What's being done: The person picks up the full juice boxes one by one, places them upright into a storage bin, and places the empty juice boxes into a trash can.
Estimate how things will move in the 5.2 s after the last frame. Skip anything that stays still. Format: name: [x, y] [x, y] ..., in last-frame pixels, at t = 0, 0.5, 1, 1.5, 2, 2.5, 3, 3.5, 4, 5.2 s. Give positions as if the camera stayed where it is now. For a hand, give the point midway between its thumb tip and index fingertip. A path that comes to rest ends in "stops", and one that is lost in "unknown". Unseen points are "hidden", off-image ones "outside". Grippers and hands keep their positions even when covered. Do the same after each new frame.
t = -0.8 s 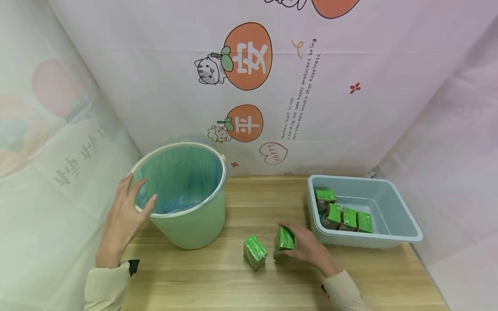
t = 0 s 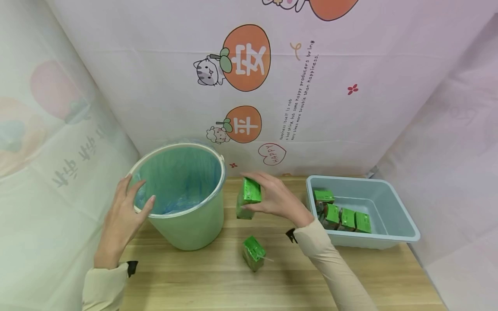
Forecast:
green juice box: [248, 198] [224, 178] [195, 161] hidden hidden hidden hidden hidden hidden hidden
green juice box with straw: [254, 253] [254, 253] [254, 253] [254, 253] [254, 253] [254, 253] [254, 253] [255, 253] [255, 253] [248, 212]
right hand: [247, 192] [218, 170] [191, 151] [200, 150] [223, 168] [243, 209] [252, 243] [253, 250] [253, 250] [246, 208]

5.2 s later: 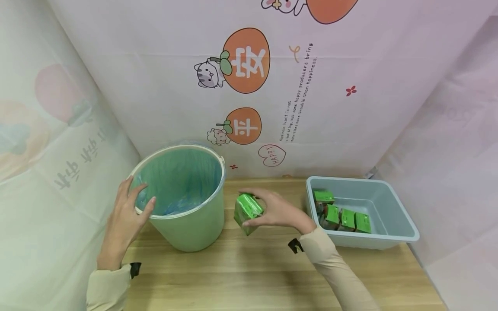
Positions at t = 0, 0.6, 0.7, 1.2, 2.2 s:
green juice box with straw: [248, 213] [231, 184] [229, 183] [215, 171] [206, 195]
right hand: [246, 208] [223, 174] [220, 170] [204, 157] unknown

